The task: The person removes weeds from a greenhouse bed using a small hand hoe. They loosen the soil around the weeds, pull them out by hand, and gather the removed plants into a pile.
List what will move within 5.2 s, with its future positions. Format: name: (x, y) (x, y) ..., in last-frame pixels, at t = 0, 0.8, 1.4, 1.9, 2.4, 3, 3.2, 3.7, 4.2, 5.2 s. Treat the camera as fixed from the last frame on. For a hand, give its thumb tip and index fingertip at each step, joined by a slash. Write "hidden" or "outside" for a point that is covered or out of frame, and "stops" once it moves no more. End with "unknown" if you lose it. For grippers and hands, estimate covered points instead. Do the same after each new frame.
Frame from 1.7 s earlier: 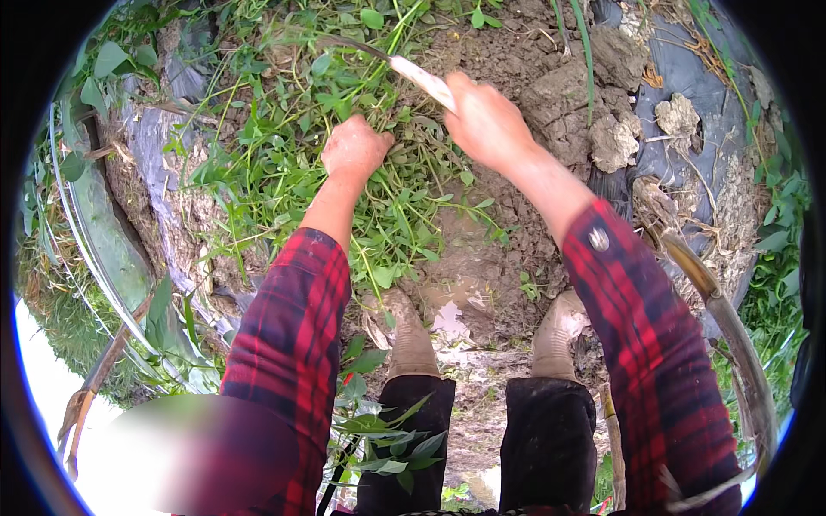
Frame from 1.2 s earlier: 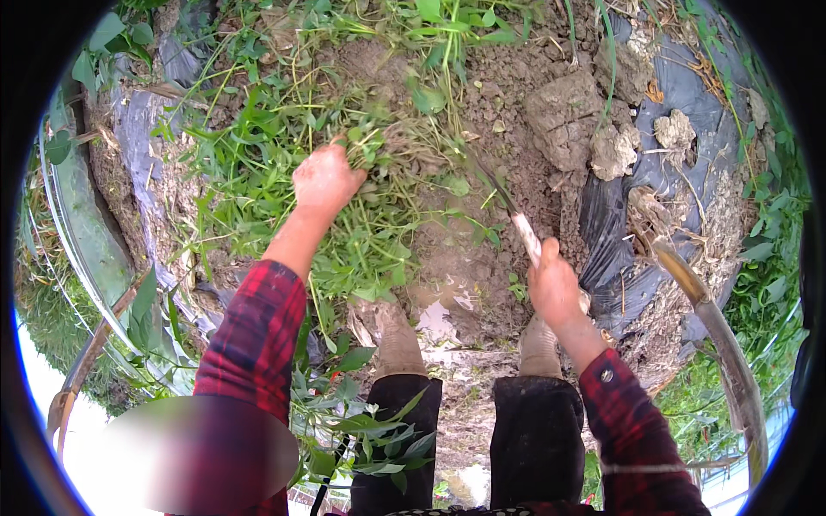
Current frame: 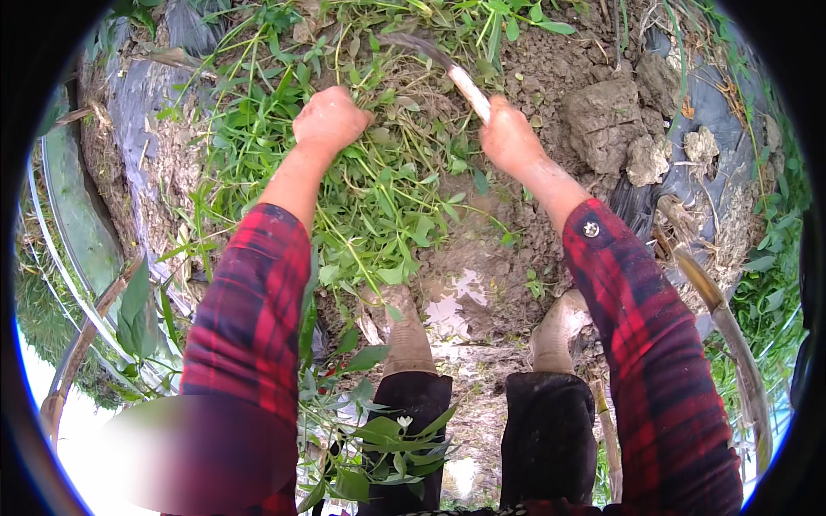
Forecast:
sickle with pale wooden handle: (454, 72) (525, 149) (548, 189) (548, 197) (561, 206) (586, 223) (590, 216) (584, 220) (574, 213) (587, 222)
large bunch of leafy weeds: (342, 161) (329, 225) (325, 226) (346, 133) (388, 187) (412, 238) (415, 232) (391, 267) (406, 211) (418, 255)
left hand: (365, 116)/(344, 107) (341, 274)/(339, 253) (339, 210)/(342, 177) (310, 40)/(264, 37) (386, 142)/(370, 118) (463, 281)/(488, 246) (466, 226)/(468, 161) (431, 296)/(418, 265) (408, 181)/(369, 170) (456, 253)/(453, 214)
right hand: (488, 127)/(493, 117) (526, 212)/(533, 205) (544, 240)/(553, 237) (542, 247)/(551, 241) (549, 256)/(556, 253) (568, 268)/(578, 266) (573, 261)/(581, 260) (566, 267)/(576, 264) (559, 262)/(568, 257) (570, 272)/(578, 268)

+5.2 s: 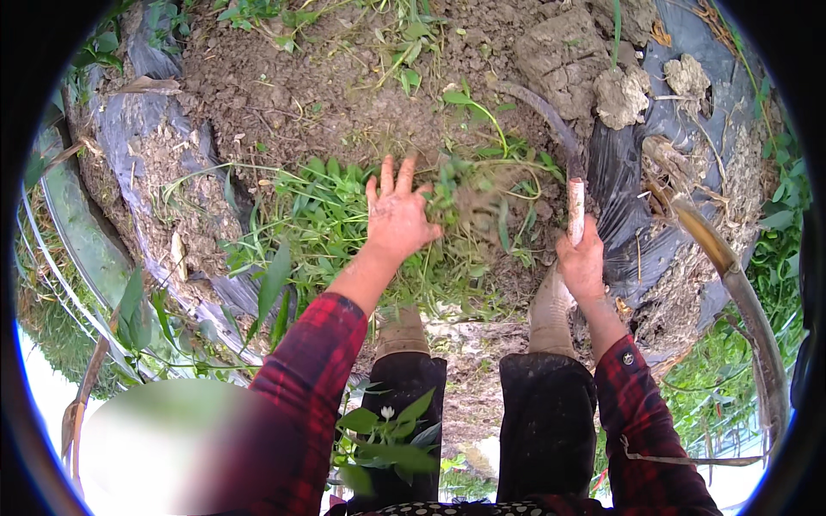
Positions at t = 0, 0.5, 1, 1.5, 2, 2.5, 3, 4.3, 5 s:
sickle with pale wooden handle: (576, 181) (575, 178) (689, 264) hidden hidden hidden hidden outside (479, 37)
large bunch of leafy weeds: (394, 232) (385, 246) (204, 218) hidden hidden hidden hidden hidden hidden
left hand: (433, 226)/(427, 185) (430, 249)/(408, 224) (149, 237)/(172, 222) unknown
right hand: (562, 237)/(570, 232) (560, 236)/(567, 233) (633, 346)/(647, 334) (769, 397)/(790, 367) unknown

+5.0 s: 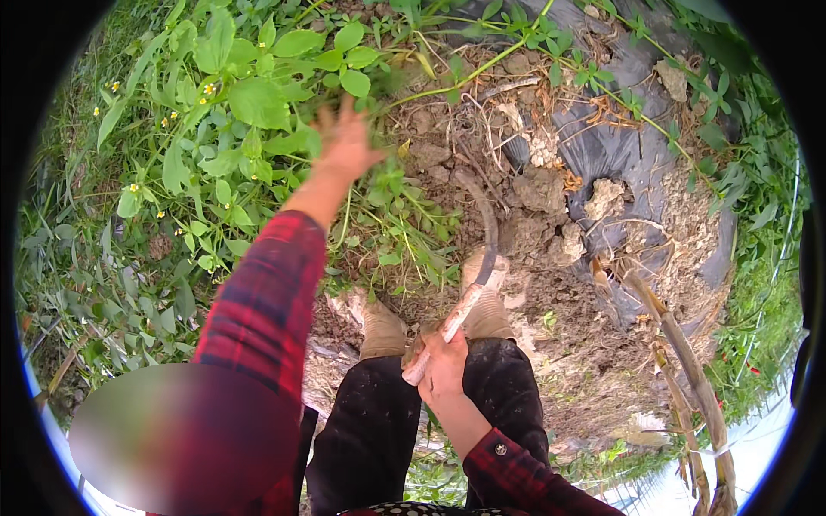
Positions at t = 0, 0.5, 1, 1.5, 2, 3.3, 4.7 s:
sickle with pale wooden handle: (478, 286) (469, 304) (481, 290) (463, 294) (457, 288) stops
small clump of weeds with muddy roots: (387, 213) (387, 213) (377, 206) (381, 208) (362, 203) (328, 206) (313, 233)
left hand: (388, 154)/(369, 99) (258, 209)/(245, 174) (384, 149)/(368, 128) (379, 142)/(368, 149) (353, 149)/(352, 159) (292, 167)/(291, 165) (296, 227)/(295, 221)
right hand: (425, 332)/(436, 327) (416, 352)/(426, 354) (422, 338)/(432, 341) (408, 342)/(418, 344) (403, 337)/(411, 339) stops

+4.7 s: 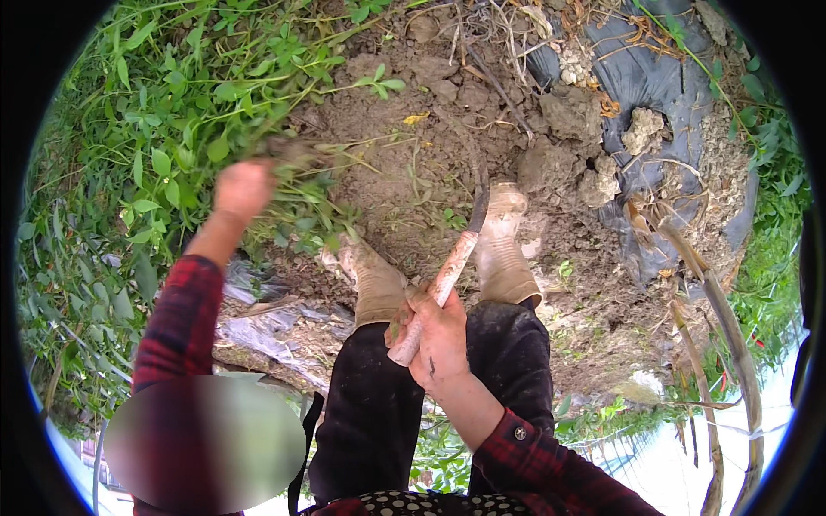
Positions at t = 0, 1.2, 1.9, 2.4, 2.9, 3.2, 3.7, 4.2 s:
sickle with pale wooden handle: (471, 233) (461, 234) (457, 232) (464, 224) (459, 228) (452, 235) (443, 235) (436, 230)
small clump of weeds with muddy roots: (290, 181) (305, 188) (310, 193) (213, 247) (274, 200) (273, 206) (276, 203) (282, 203)
left hand: (269, 175)/(268, 168) (331, 175)/(333, 139) (339, 195)/(327, 187) (192, 302)/(190, 308) (286, 205)/(292, 181) (294, 176)/(274, 139) (286, 172)/(272, 167) (298, 171)/(281, 166)
right hand: (408, 293)/(421, 297) (401, 299)/(411, 301) (400, 295)/(411, 296) (403, 290)/(414, 292) (400, 294)/(412, 296) (398, 298)/(409, 299) (391, 297)/(404, 299) (385, 293)/(398, 294)

